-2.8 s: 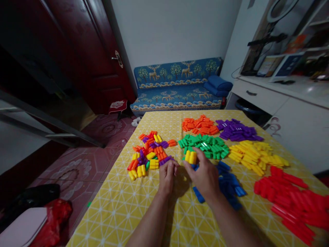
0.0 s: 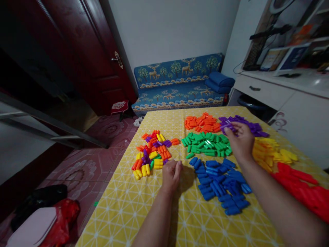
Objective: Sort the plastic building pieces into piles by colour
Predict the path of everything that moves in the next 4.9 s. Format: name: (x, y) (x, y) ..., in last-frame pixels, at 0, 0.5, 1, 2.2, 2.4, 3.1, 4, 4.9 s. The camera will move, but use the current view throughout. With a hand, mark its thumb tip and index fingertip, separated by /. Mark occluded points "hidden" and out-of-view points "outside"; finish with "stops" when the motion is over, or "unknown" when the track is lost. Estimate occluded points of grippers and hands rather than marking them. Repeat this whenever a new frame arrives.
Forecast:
orange building piece: (166, 155) (166, 155) hidden hidden hidden (161, 163) (179, 165) (205, 121)
orange building piece: (162, 150) (162, 150) (162, 150) (167, 154) (163, 151) (161, 156) (170, 158) (176, 154)
yellow building piece: (158, 163) (158, 163) hidden hidden hidden (165, 168) (169, 171) (173, 167)
purple building piece: hidden hidden hidden hidden (167, 167) (166, 152) hidden hidden
left hand: (180, 162)/(181, 173) (180, 160)/(181, 170) (172, 159)/(173, 156) (168, 154)/(168, 148) (165, 150)/(164, 145) (159, 153)/(159, 154) (167, 154)/(170, 156) (174, 152)/(173, 152)
right hand: (225, 129)/(230, 125) (236, 123)/(239, 120) (178, 168)/(179, 161) (179, 173)/(177, 166) (180, 173)/(177, 167) (174, 177)/(167, 162) (181, 168)/(180, 162) (202, 124)/(203, 118)

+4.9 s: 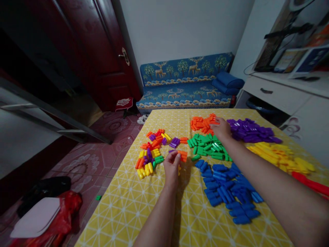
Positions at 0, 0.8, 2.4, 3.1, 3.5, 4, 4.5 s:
orange building piece: (182, 156) (180, 172) hidden (282, 150) (278, 150) hidden hidden
yellow building piece: (179, 169) (173, 164) (190, 156) (190, 158) (191, 157) (190, 157) (186, 154)
left hand: (181, 153)/(179, 153) (160, 151)/(168, 147) (188, 159)/(186, 152) (190, 160)/(187, 153) (189, 160)/(187, 153) (189, 159)/(187, 152) (184, 156)/(182, 151)
right hand: (210, 125)/(211, 119) (180, 172)/(180, 170) unknown

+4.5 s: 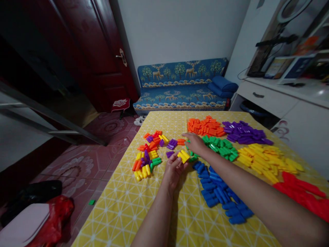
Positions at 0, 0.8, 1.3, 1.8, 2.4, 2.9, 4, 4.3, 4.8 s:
yellow building piece: (184, 156) (180, 155) (184, 155) (199, 167) (223, 147) stops
orange building piece: (181, 142) (194, 127) hidden hidden hidden hidden hidden hidden hidden
purple building piece: (170, 154) (170, 154) (170, 154) (170, 154) (170, 154) (170, 154) hidden hidden (174, 174)
purple building piece: (171, 146) (171, 146) (171, 146) (171, 146) (171, 146) (171, 146) hidden hidden (182, 165)
left hand: (182, 158)/(180, 153) (178, 156)/(177, 153) (182, 158)/(180, 153) (192, 164)/(194, 164) (191, 161)/(191, 160) (172, 155)/(172, 155) (180, 155)/(182, 150) (176, 154)/(178, 150) (183, 160)/(184, 162)
right hand: (187, 141)/(182, 135) (194, 130)/(194, 124) (184, 157)/(183, 151) (200, 172)/(198, 160) (221, 149)/(221, 143) (178, 174)/(174, 166) (180, 168)/(180, 162) (181, 168)/(181, 162) (183, 167)/(183, 160)

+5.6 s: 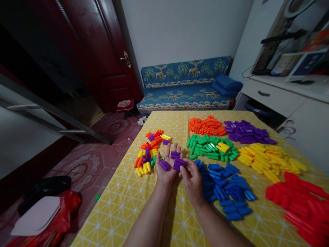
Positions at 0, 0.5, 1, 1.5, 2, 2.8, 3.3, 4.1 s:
purple building piece: (175, 155) (175, 156) (178, 157) (183, 155) stops
left hand: (162, 151)/(173, 143) (163, 152)/(175, 144) (165, 152)/(180, 147) (166, 152)/(178, 144) (166, 153)/(174, 144) (165, 153)/(177, 144) unknown
right hand: (182, 166)/(183, 160) (178, 167)/(180, 157) (176, 171)/(178, 158) (178, 166)/(181, 162) (178, 167)/(177, 164) (181, 166)/(182, 155) (169, 173)/(169, 163) (182, 160)/(177, 160)

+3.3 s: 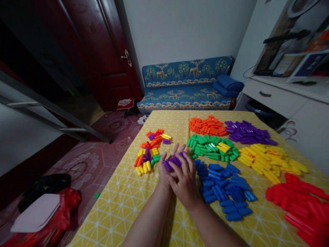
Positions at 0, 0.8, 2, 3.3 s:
right hand: (169, 172)/(169, 163) (182, 160)/(177, 159) (187, 162)/(184, 153) (193, 148)/(187, 143)

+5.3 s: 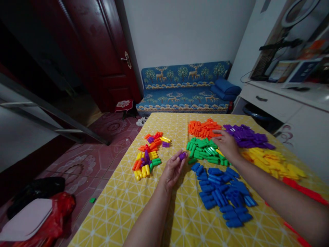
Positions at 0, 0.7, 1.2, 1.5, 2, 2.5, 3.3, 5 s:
purple building piece: (182, 156) (215, 136) hidden hidden hidden hidden hidden hidden
yellow building piece: (154, 155) (154, 155) (154, 155) (154, 155) (154, 155) (161, 155) (174, 155) (263, 155)
green building piece: (156, 162) (156, 162) (156, 162) (156, 162) (156, 162) hidden hidden (176, 177)
left hand: (182, 159)/(181, 152) (178, 154)/(183, 151) (175, 153)/(182, 152) (174, 153)/(181, 151) (166, 154)/(169, 153) (155, 156)/(154, 151) (175, 158)/(175, 161) (183, 160)/(176, 170)
right hand: (212, 138)/(212, 132) (213, 139)/(213, 136) (246, 129)/(251, 127) (219, 137)/(222, 133) (175, 172)/(174, 167) (173, 174)/(171, 171) (178, 170)/(180, 164) (257, 152)/(260, 152)

